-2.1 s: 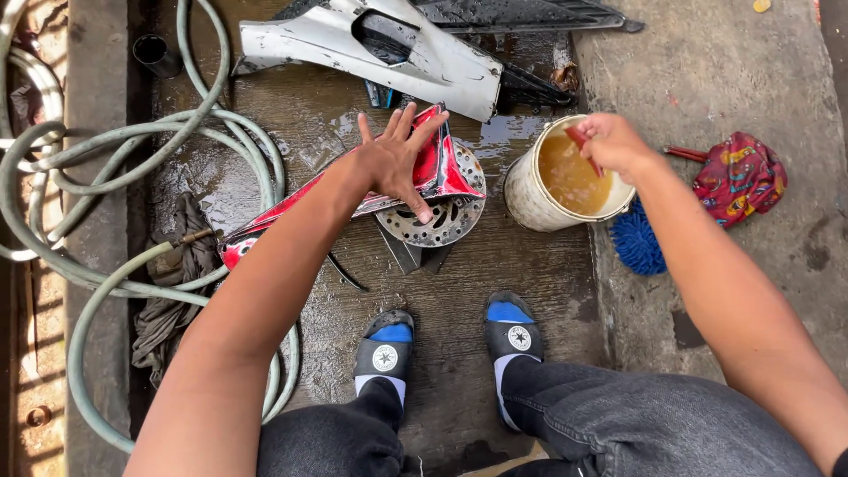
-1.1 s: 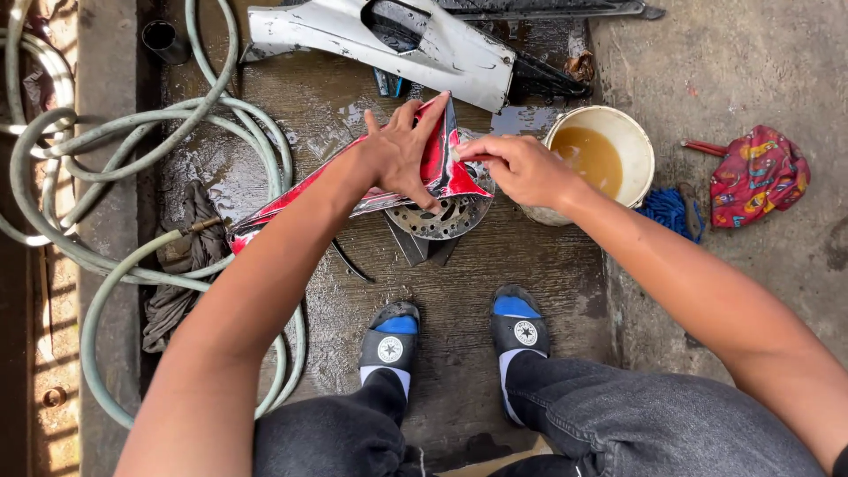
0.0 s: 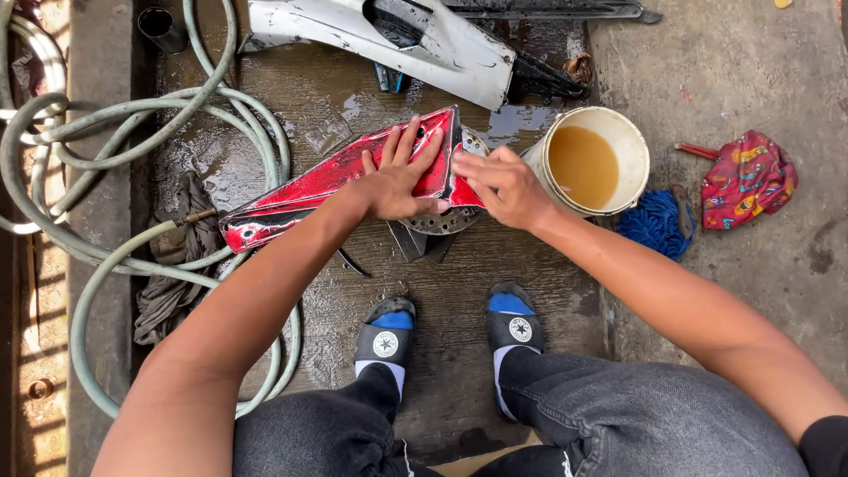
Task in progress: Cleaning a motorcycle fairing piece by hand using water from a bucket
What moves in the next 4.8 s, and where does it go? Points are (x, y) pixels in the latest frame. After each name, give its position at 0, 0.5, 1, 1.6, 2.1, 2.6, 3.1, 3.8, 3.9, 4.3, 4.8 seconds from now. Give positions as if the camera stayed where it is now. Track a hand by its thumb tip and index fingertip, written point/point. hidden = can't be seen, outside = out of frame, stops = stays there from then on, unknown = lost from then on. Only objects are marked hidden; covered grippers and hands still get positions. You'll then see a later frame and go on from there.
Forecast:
small reddish-brown piece of sandpaper: hidden hidden hidden hidden hidden hidden (441, 196) (444, 198) (445, 198) (456, 198) (470, 198)
right hand: (477, 177)/(452, 169) (475, 179)/(452, 178) (476, 183)/(455, 179) (473, 177)/(454, 172) (476, 150)/(458, 144) (472, 170)/(450, 168) (466, 204)/(449, 207) (476, 205)/(459, 205) (466, 209)/(449, 209) (467, 207)/(451, 205) (470, 204)/(455, 203)

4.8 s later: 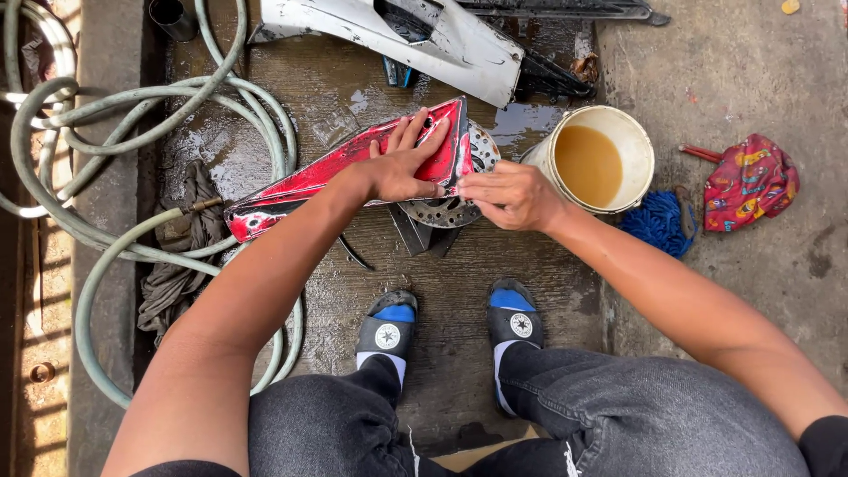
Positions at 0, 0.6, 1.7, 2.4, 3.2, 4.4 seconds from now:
left hand: (444, 194)/(447, 120) (444, 193)/(447, 118) (444, 194)/(448, 120) (442, 192)/(447, 119) (430, 226)/(438, 111) (451, 233)/(461, 138)
right hand: (476, 197)/(461, 196) (507, 186)/(483, 194) (492, 172)/(470, 175) (489, 144)/(466, 139) (475, 164)/(462, 147) (487, 190)/(472, 182)

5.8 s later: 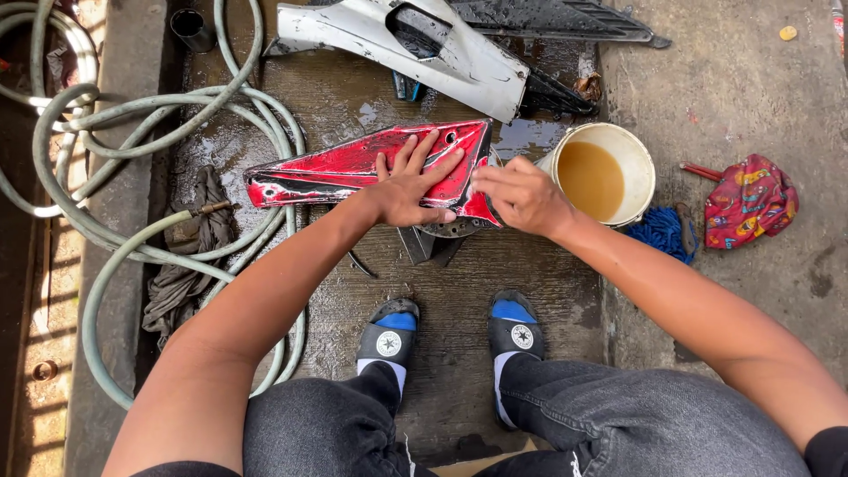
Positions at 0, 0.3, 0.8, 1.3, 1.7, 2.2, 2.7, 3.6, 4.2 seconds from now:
right hand: (494, 188)/(472, 187) (495, 185)/(474, 184) (493, 186)/(472, 187) (493, 197)/(474, 200) (488, 209)/(461, 210) (491, 213)/(466, 214) (496, 201)/(475, 205) (497, 184)/(476, 189) (499, 188)/(476, 189)

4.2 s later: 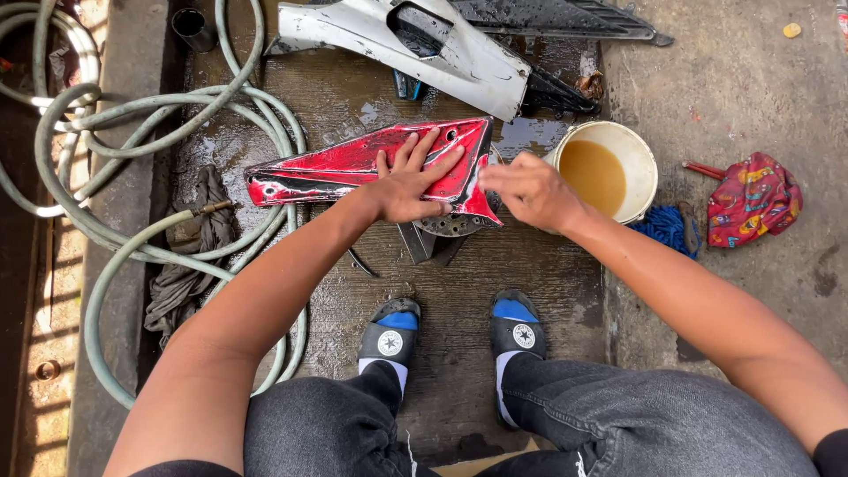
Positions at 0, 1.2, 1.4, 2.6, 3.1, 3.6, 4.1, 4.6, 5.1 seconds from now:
right hand: (499, 185)/(476, 185) (488, 209)/(466, 212) (490, 213)/(473, 216) (496, 187)/(468, 195) (490, 196)/(465, 201) (487, 195)/(469, 199) (487, 187)/(470, 192) (495, 176)/(479, 178) (498, 183)/(472, 185)

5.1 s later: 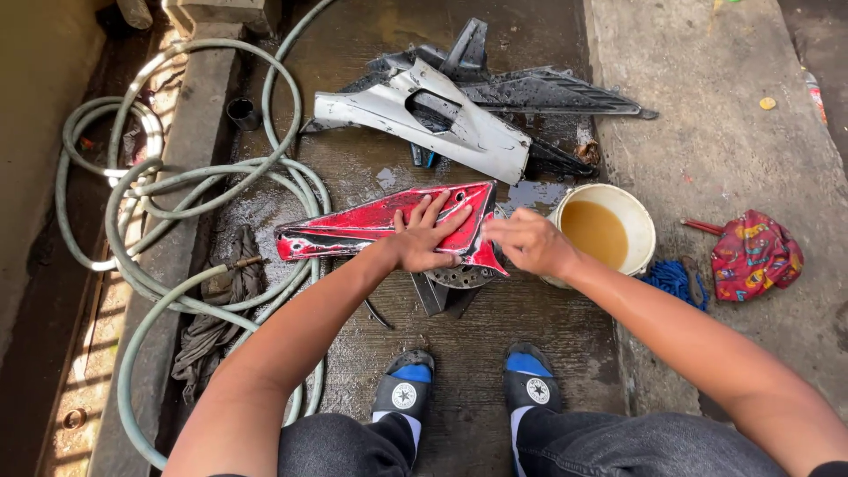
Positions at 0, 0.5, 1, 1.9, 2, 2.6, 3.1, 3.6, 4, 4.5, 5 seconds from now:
right hand: (504, 236)/(481, 238) (500, 244)/(481, 245) (506, 233)/(485, 239) (507, 231)/(486, 234) (505, 235)/(488, 239) (504, 240)/(488, 243) (508, 219)/(489, 216) (507, 235)/(488, 237) (512, 226)/(493, 227) (507, 214)/(487, 214) (501, 229)/(487, 233)

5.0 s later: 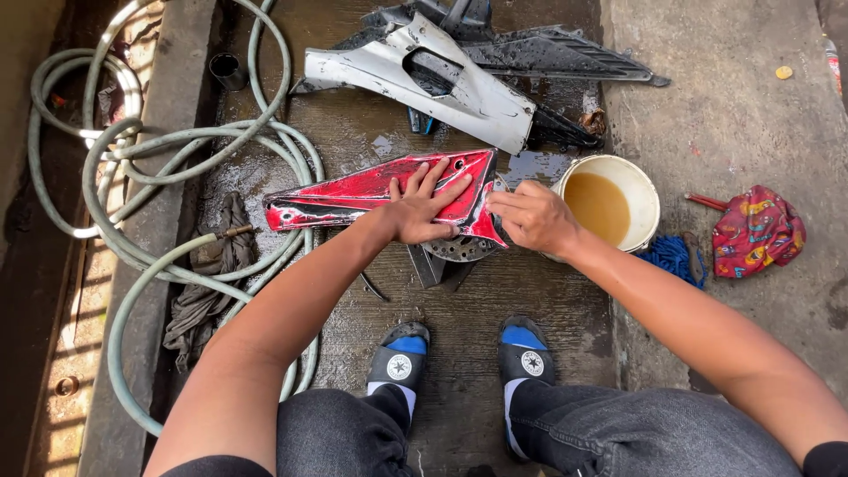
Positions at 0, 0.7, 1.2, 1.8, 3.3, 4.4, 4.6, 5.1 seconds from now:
small reddish-brown piece of sandpaper: hidden hidden hidden hidden hidden (496, 176) (511, 196) hidden
left hand: (456, 231)/(469, 177) (454, 231)/(467, 177) (455, 231)/(468, 177) (455, 230)/(467, 176) (447, 211)/(436, 197) (486, 168)/(479, 170) (469, 236)/(469, 158) (454, 232)/(464, 182)
right hand: (503, 205)/(489, 208) (507, 201)/(482, 204) (501, 212)/(480, 218) (507, 231)/(491, 230) (556, 165)/(539, 178) (493, 182)/(493, 157) (509, 193)/(498, 190) (503, 238)/(474, 222)

